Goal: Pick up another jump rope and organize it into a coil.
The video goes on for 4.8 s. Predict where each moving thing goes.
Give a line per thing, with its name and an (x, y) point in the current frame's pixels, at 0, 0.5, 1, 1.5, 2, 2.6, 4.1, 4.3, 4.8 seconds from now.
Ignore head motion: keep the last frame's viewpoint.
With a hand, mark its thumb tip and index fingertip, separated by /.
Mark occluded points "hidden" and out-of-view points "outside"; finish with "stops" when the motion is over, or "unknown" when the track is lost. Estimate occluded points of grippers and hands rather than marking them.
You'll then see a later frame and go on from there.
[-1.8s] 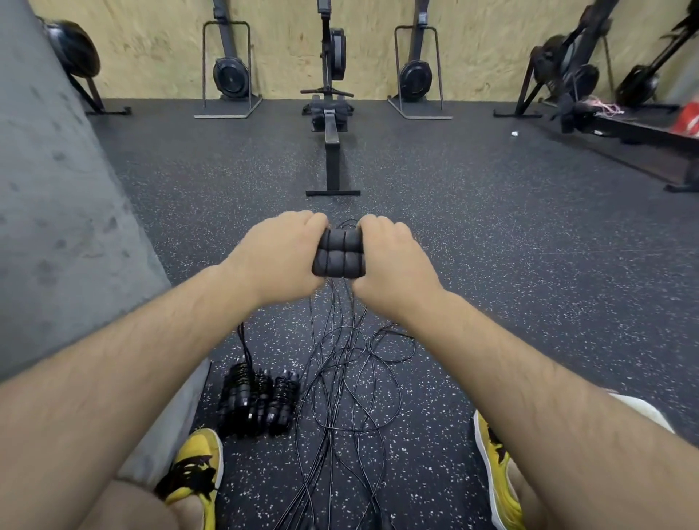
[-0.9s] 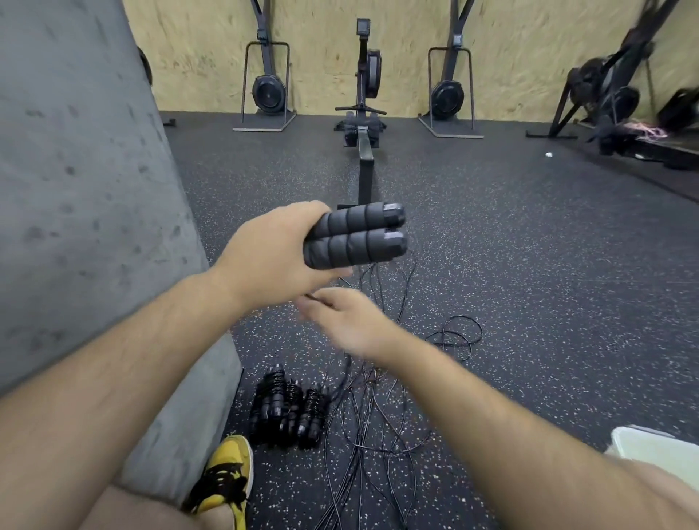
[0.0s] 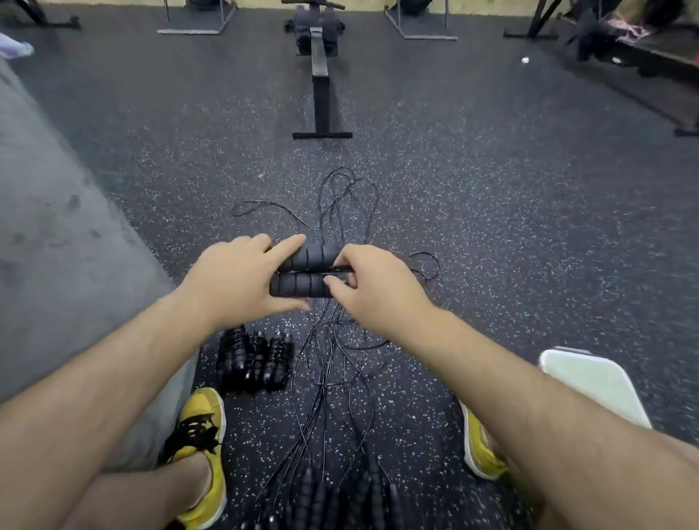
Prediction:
black jump rope with foam handles: (309, 272) (289, 296) (286, 250) (253, 253) (295, 314) (294, 264) (239, 255) (274, 291) (292, 266)
left hand: (313, 308)/(296, 237) (296, 320)/(291, 269) (298, 278)/(281, 219) (265, 281)/(247, 238) (301, 339)/(299, 287) (308, 295)/(290, 238) (245, 286)/(239, 230) (272, 316)/(281, 266) (285, 301)/(280, 240)
right hand: (328, 274)/(339, 271) (338, 268)/(336, 266) (319, 267)/(305, 281) (291, 297)/(312, 313) (332, 260)/(328, 264) (317, 291)/(310, 302) (271, 289)/(289, 305) (298, 268)/(305, 268) (298, 307)/(312, 320)

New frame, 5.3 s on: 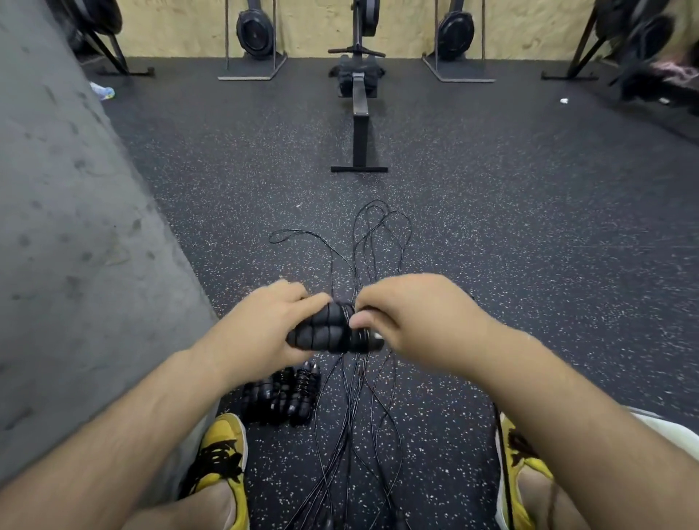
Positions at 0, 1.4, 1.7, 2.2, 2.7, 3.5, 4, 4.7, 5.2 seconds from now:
black jump rope with foam handles: (333, 329) (371, 313) (313, 302) (382, 356) (291, 244) (310, 270) (296, 259) (287, 258) (303, 264)
left hand: (318, 351)/(329, 311) (342, 352)/(345, 298) (281, 321)/(287, 292) (342, 381)/(348, 344) (312, 273)/(291, 243) (309, 264)/(307, 221) (294, 251)/(292, 211) (289, 248)/(283, 210) (290, 250)/(299, 217)
right hand: (347, 313)/(364, 317) (382, 323)/(375, 327) (292, 381)/(306, 390) (354, 301)/(359, 301) (312, 318)/(307, 319) (343, 277)/(331, 215) (333, 298)/(324, 240) (294, 329)/(298, 259) (320, 306)/(315, 295)

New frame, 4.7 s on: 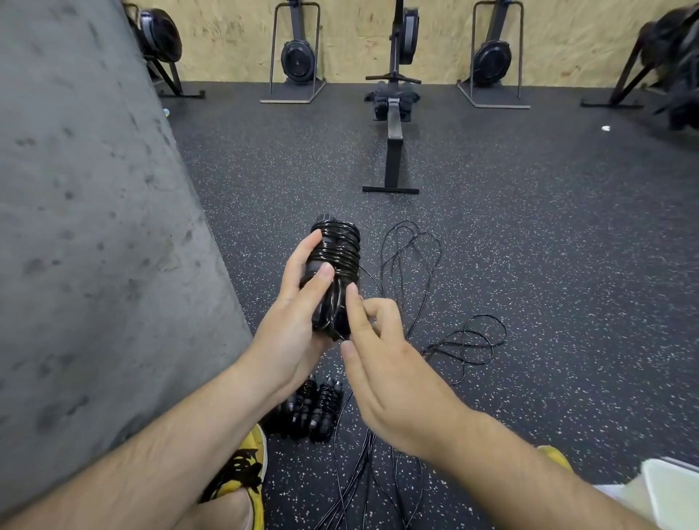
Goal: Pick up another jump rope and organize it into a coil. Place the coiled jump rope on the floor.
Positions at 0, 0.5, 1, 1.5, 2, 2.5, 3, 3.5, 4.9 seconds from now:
black jump rope with foam handles: (333, 275) (345, 282) (333, 274) (344, 283) (322, 287) (312, 316) (315, 386) (316, 395) (310, 400)
left hand: (334, 266)/(331, 230) (337, 268)/(346, 237) (339, 268)/(330, 229) (355, 288)/(342, 243) (341, 304)/(332, 264) (318, 358)/(297, 299) (304, 395)/(311, 355) (326, 423)/(328, 396) (395, 529)/outside
right hand: (336, 344)/(343, 277) (361, 324)/(356, 312) (363, 308)/(357, 292) (361, 310)/(353, 305) (340, 309)/(327, 302) (300, 308)/(310, 321) (309, 381)/(313, 390) (334, 402)/(336, 399) (408, 505)/(409, 507)

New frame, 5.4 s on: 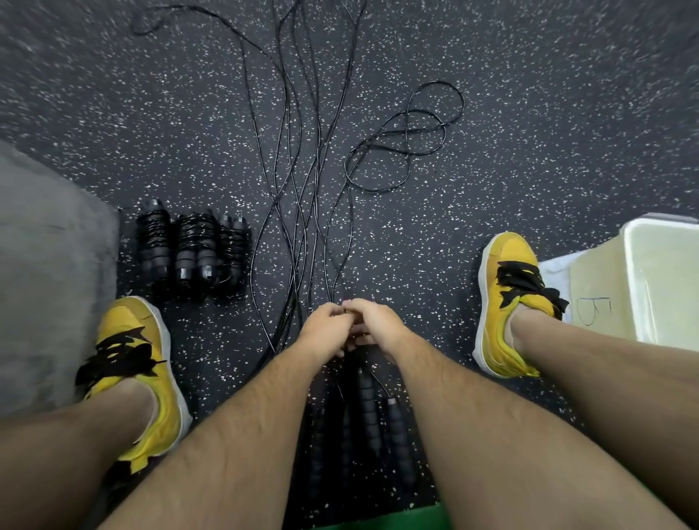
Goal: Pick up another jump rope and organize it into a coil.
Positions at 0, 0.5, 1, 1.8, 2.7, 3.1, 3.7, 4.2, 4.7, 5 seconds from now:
black jump rope with foam handles: (360, 407) (339, 418) (321, 437) (241, 459) (254, 263) (242, 213) (162, 104) (282, 43) outside outside
left hand: (356, 311)/(353, 319) (335, 335)/(349, 322) (323, 299)/(335, 315) unknown
right hand: (344, 304)/(338, 317) (314, 290)/(326, 304) (310, 241)/(312, 264) outside unknown

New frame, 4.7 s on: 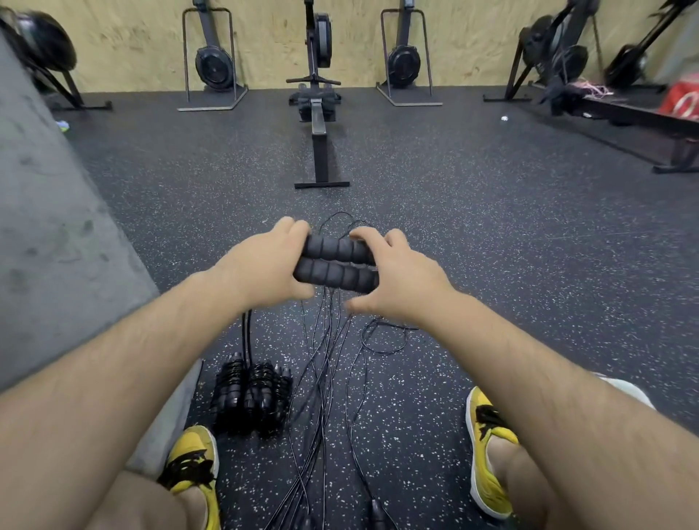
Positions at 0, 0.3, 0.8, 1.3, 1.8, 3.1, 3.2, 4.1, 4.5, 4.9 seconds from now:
black jump rope with foam handles: (336, 263) (337, 265) (341, 230) (325, 235) (316, 259) (310, 259) (322, 283) (341, 299) (353, 271) (316, 271)
left hand: (309, 286)/(305, 246) (317, 290)/(314, 254) (320, 253)/(314, 225) (329, 277)/(306, 231) (308, 298)/(295, 247) (291, 275)/(286, 253) (302, 296)/(303, 271) (317, 308)/(326, 279) (328, 301)/(339, 264) (290, 283)/(300, 258)
right hand: (344, 304)/(351, 240) (355, 286)/(359, 248) (324, 273)/(360, 231) (264, 303)/(270, 312) (337, 262)/(365, 278) (332, 287)/(349, 300) (345, 271)/(356, 279) (349, 265)/(358, 270) (364, 283)/(348, 283) (337, 287)/(352, 297)

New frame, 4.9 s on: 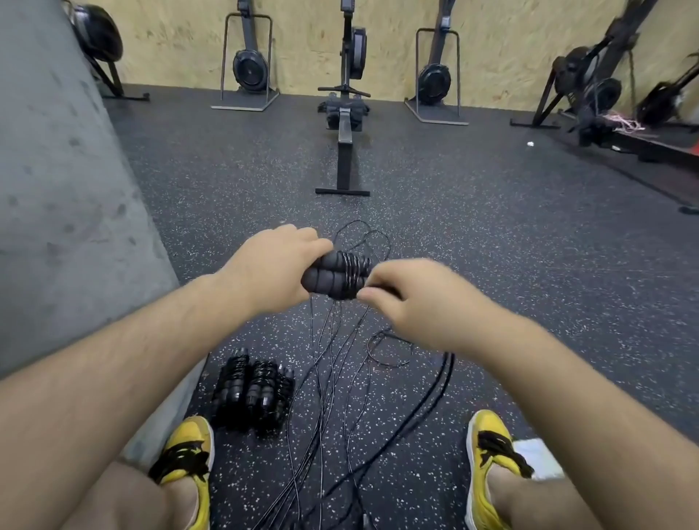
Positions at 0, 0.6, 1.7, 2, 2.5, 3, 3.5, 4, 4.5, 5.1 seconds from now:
black jump rope with foam handles: (336, 275) (350, 273) (349, 311) (378, 277) (359, 321) (355, 241) (325, 220) (325, 227) (342, 232) (347, 235)
left hand: (309, 284)/(321, 261) (314, 281)/(325, 258) (314, 314)/(328, 290) (345, 303)/(350, 255) (324, 321)/(331, 295) (369, 276)/(337, 227) (344, 224)/(328, 221) (335, 214)/(354, 238) (349, 218)/(370, 238) (357, 220)/(370, 239)
right hand: (358, 293)/(371, 304) (327, 329)/(345, 350) (368, 251)/(377, 256) (388, 305)/(375, 318) (354, 274)/(368, 284) (341, 297)/(340, 303) (347, 261)/(348, 239) (342, 250)/(342, 190) (367, 237)/(352, 207) (379, 233)/(366, 203)

